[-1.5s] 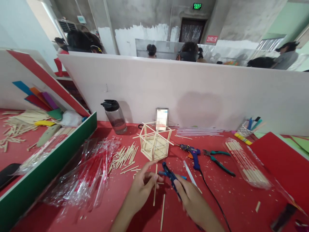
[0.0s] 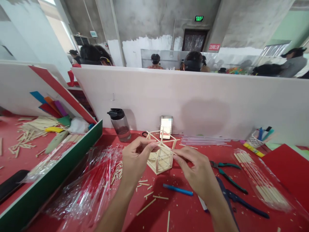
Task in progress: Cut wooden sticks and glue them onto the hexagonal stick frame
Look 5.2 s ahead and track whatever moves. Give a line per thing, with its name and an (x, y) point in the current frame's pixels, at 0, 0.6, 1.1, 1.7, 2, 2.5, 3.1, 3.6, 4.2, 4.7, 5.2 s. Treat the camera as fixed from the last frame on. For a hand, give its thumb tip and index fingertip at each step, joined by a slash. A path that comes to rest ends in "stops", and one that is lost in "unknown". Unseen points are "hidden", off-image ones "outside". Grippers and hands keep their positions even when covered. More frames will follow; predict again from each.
wooden stick: (165, 146) (163, 153) (166, 156) (166, 157) (165, 157) (161, 156) (159, 156) (159, 156) (159, 156) (157, 155) (160, 154)
left hand: (154, 142)/(154, 145) (149, 150)/(146, 157) (153, 170)/(154, 166) (159, 172)/(154, 175) (158, 170)/(154, 174) (148, 163)/(147, 167) (148, 150)/(148, 157) (147, 151)/(148, 158) (148, 170)/(150, 171) (144, 163)/(147, 165) (150, 151)/(154, 151)
right hand: (176, 154)/(169, 152) (178, 149)/(175, 152) (176, 153)/(173, 155) (176, 152)/(174, 155) (175, 153)/(174, 155) (172, 153)/(171, 155) (172, 153)/(169, 156) (171, 153)/(169, 156) (170, 153)/(169, 155) (169, 155)/(167, 156) (172, 155)/(169, 156)

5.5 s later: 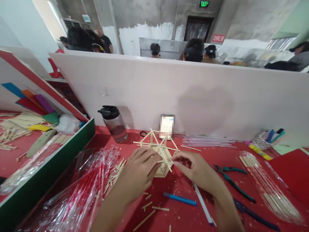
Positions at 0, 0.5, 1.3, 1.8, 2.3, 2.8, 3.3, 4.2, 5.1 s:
white marker: (203, 202) (203, 202) hidden hidden hidden (202, 152) (188, 158) (183, 159) (183, 159)
clear marker cap: (196, 188) (196, 188) (188, 175) (186, 177) (182, 179) stops
right hand: (175, 163)/(171, 162) (199, 174)/(197, 173) (191, 180)/(186, 180) (183, 177)/(182, 175) (201, 184)/(188, 177) (186, 156)/(180, 153) (174, 158)/(173, 161) (172, 160)/(171, 164) (172, 161)/(171, 164)

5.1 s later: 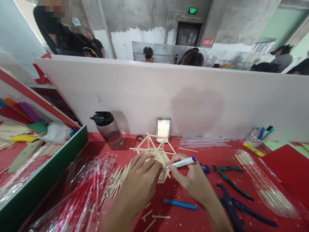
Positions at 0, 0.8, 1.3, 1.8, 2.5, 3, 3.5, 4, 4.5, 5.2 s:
white marker: (182, 163) (210, 161) (185, 186) (199, 209) (208, 201) (196, 199) (199, 187) (219, 172) (233, 162) (233, 162)
clear marker cap: (182, 184) (182, 184) hidden hidden (174, 199) (181, 201) (187, 195) (209, 170) (226, 153) (226, 153)
blue pen: (180, 204) (180, 204) (180, 204) (180, 204) (180, 204) (180, 204) (180, 204) (189, 202) (207, 173) (188, 159)
translucent blue pen cap: (167, 201) (167, 201) hidden hidden hidden hidden hidden hidden (187, 182) hidden
left hand: (161, 169)/(163, 171) (158, 170)/(162, 167) (175, 230)/(177, 226) (176, 201)/(177, 206) (177, 205)/(178, 205) (182, 208)/(184, 205) (181, 200)/(184, 190) (177, 206)/(182, 205) (192, 186)/(187, 171) (156, 168)/(159, 168)
right hand: (171, 165)/(170, 169) (193, 159)/(191, 160) (184, 185)/(179, 183) (185, 209)/(184, 205) (199, 198)/(192, 197) (190, 198)/(185, 202) (202, 179)/(191, 188) (212, 169)/(207, 163) (211, 173)/(188, 168) (174, 160)/(174, 162)

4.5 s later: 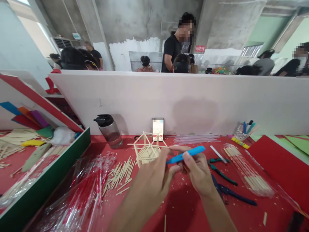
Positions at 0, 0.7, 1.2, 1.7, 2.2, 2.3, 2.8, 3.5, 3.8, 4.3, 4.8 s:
blue pen: (186, 155) (175, 148) (172, 150) (171, 151) (171, 151) (171, 151) (171, 151) (180, 148) (175, 155) (180, 167) (189, 166)
translucent blue pen cap: (170, 162) hidden hidden hidden hidden hidden hidden (150, 160) (154, 167) (165, 174) (179, 169)
left hand: (174, 164)/(172, 155) (150, 159)/(153, 160) (150, 159)/(153, 162) (149, 159)/(152, 162) (149, 158)/(152, 162) (149, 158)/(152, 162) (149, 159)/(152, 162) (148, 166)/(156, 155) (151, 170)/(156, 171) (161, 178)/(166, 178) (179, 172)/(183, 172)
right hand: (186, 151)/(172, 152) (164, 149)/(164, 152) (162, 152)/(162, 156) (161, 152)/(161, 156) (161, 153)/(162, 156) (161, 152)/(161, 156) (161, 153)/(161, 156) (171, 148)/(170, 149) (168, 155)/(167, 156) (171, 176)/(167, 169) (186, 165)/(186, 166)

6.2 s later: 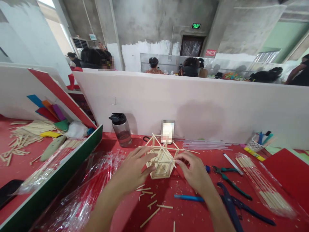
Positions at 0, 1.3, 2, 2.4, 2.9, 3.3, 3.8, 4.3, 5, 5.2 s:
wooden stick: (165, 162) (170, 164) (164, 167) (173, 172) (177, 172) (169, 183) (179, 195) (179, 195) (174, 194) (172, 196)
dark blue cutters: (230, 199) (230, 199) (230, 199) (230, 199) (230, 199) (230, 199) (230, 199) (230, 204) (198, 216) (192, 214)
left hand: (153, 165)/(157, 157) (155, 167)/(159, 164) (149, 176)/(151, 182) (129, 162)/(124, 171) (127, 180)/(118, 186) (133, 187)/(139, 179) (177, 209)/(187, 197) (183, 208)/(189, 192) (174, 208)/(188, 193) (170, 209)/(186, 195)
right hand: (176, 159)/(174, 163) (184, 161)/(181, 164) (177, 165)/(174, 167) (185, 169)/(183, 172) (189, 168)/(186, 171) (182, 175)/(180, 178) (190, 190)/(190, 185) (229, 208)/(229, 196) (201, 218)/(189, 203) (194, 213)/(184, 205)

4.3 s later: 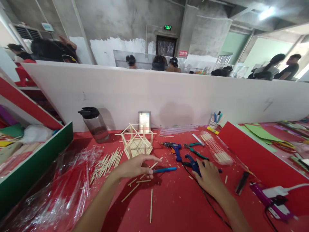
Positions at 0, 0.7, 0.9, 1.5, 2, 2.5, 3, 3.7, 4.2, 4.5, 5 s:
wooden stick: (154, 166) (149, 165) (148, 168) (146, 167) (146, 167) (147, 170) (147, 176) (140, 171) (134, 166) (130, 163) (144, 153)
dark blue cutters: (196, 166) (164, 171) (159, 171) (155, 169) (154, 169) (155, 172) (156, 176) (193, 160) (188, 152) stops
left hand: (156, 172)/(162, 163) (148, 173)/(160, 161) (146, 176)/(159, 164) (144, 174)/(157, 164) (141, 174)/(156, 164) (144, 178)/(158, 168) (143, 181)/(158, 170) (103, 179)/(116, 173) (101, 174)/(109, 166) (125, 167)/(128, 164) (136, 153)/(140, 157)
right hand: (195, 170)/(195, 162) (169, 174)/(162, 169) (164, 172)/(158, 171) (161, 170)/(157, 171) (160, 170)/(157, 170) (159, 174)/(159, 177) (161, 177)/(161, 178) (192, 161)/(197, 158) (171, 161)/(169, 157) (137, 165)/(132, 163) (148, 151)/(146, 153)

